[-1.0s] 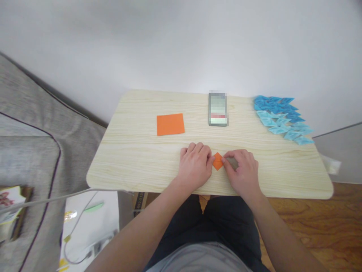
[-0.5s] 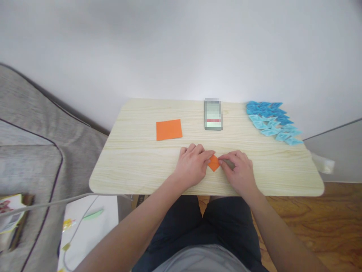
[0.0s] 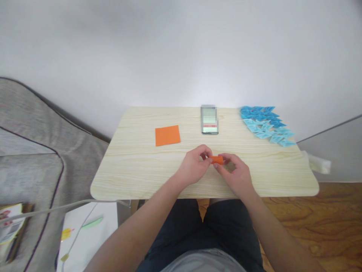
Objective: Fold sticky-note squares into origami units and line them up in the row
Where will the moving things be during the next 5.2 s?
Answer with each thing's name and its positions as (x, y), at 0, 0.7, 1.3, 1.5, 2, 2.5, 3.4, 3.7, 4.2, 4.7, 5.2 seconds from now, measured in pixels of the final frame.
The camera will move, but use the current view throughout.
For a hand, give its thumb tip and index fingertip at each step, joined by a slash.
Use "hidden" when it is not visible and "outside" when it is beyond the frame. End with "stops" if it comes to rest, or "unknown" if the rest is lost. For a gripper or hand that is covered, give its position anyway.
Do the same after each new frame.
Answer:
small folded orange origami unit: (217, 160) (210, 165) (209, 164) (210, 164) (210, 164) (212, 165) (208, 163) (209, 163) (209, 163) (209, 164) (207, 136)
left hand: (211, 160)/(212, 159) (206, 168)/(209, 169) (205, 166)/(204, 166) (206, 165)/(204, 166) (204, 163)/(202, 166) (207, 164)/(211, 163) (207, 167)/(207, 165) (205, 165)/(205, 165) (204, 164)/(203, 166) (204, 164)/(205, 164) (206, 137)/(205, 136)
right hand: (216, 164)/(219, 157) (215, 174)/(211, 169) (216, 166)/(216, 166) (215, 165)/(217, 166) (215, 165)/(218, 166) (217, 165)/(217, 164) (211, 166)/(214, 168) (212, 166)/(214, 168) (211, 165)/(213, 164) (209, 168)/(210, 162) (211, 137)/(207, 138)

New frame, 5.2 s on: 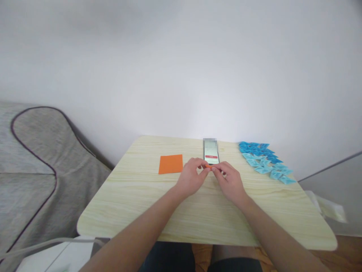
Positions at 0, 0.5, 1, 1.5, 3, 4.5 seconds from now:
small folded orange origami unit: (210, 167) (210, 159) (210, 160) (209, 159) (210, 167) (210, 164)
left hand: (209, 169)/(209, 168) (209, 161)/(208, 162) (206, 161)/(207, 160) (208, 158)/(206, 154) (210, 164)/(212, 166) (208, 162)/(210, 163)
right hand: (215, 169)/(210, 169) (214, 160)/(212, 158) (211, 163)/(212, 165) (212, 163)/(207, 161) (213, 163)/(212, 165) (213, 163)/(212, 165)

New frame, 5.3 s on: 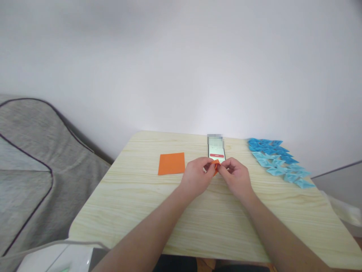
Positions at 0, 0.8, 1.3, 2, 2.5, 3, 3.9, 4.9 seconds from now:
right hand: (218, 166)/(221, 169) (218, 165)/(221, 169) (218, 166)/(221, 172) (218, 163)/(216, 165) (217, 167)/(215, 158) (219, 163)/(217, 158) (220, 165)/(218, 165) (220, 164)/(217, 167)

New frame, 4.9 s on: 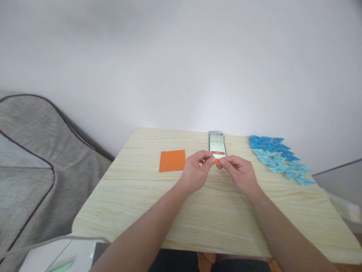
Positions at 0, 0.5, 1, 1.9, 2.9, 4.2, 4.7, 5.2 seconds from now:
small folded orange origami unit: (218, 162) (218, 162) (217, 160) (217, 164) (219, 174) (261, 155) (241, 137) (278, 156)
left hand: (216, 158)/(216, 161) (216, 159)/(215, 161) (213, 156)/(215, 153) (214, 162)/(213, 165) (212, 169)/(211, 173) (179, 167)/(176, 154) (174, 169)/(173, 164) (174, 168)/(173, 165)
right hand: (221, 161)/(218, 164) (220, 162)/(219, 165) (223, 159)/(221, 168) (220, 166)/(219, 166) (217, 174)/(218, 176) (265, 154)/(263, 155) (244, 137)/(242, 137) (281, 155)/(278, 154)

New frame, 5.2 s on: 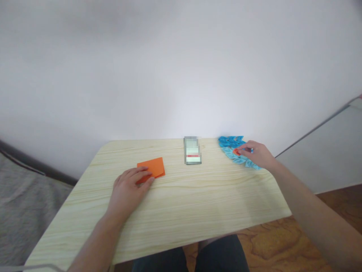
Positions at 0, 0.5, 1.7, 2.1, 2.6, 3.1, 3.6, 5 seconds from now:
small folded orange origami unit: (237, 152) (263, 173) stops
orange sticky-note sheet: (152, 168) (152, 168) (152, 169) (152, 171) (179, 181) (203, 211) (203, 204) (200, 204)
left hand: (151, 178)/(150, 175) (153, 177)/(151, 173) (153, 177)/(155, 178) (150, 176)/(152, 177) (167, 190)/(168, 189) (189, 219)/(194, 215) (189, 221)/(196, 211) (191, 229)/(199, 214)
right hand: (239, 150)/(238, 150) (267, 173)/(264, 173) (188, 185)/(184, 184) (163, 181)/(163, 177) (186, 184)/(190, 168) (214, 222)/(209, 220) (211, 209)/(209, 206) (207, 206)/(206, 204)

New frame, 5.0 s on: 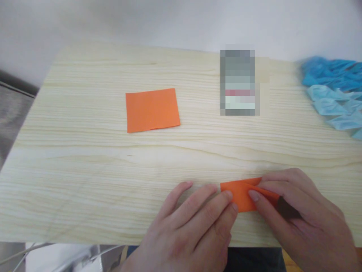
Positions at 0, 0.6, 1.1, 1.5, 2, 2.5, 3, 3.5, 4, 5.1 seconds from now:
orange sticky-note sheet: (247, 195) (245, 194) (245, 194) (244, 195) (245, 194) (252, 203) (248, 205) (243, 208) (311, 248) outside
left hand: (223, 232)/(244, 215) (225, 227)/(240, 209) (224, 228)/(238, 209) (222, 226)/(236, 208) (227, 230)/(238, 212) (232, 242)/(242, 219) (231, 246)/(244, 225) (237, 234)/(244, 221) (263, 248)/(262, 226) unknown
right hand: (257, 197)/(257, 195) (259, 195)/(258, 191) (257, 193)/(256, 189) (257, 192)/(257, 189) (259, 187)/(271, 166) (250, 209)/(275, 185) (259, 217)/(258, 191) (249, 230)/(247, 201) (333, 262)/(313, 233) outside

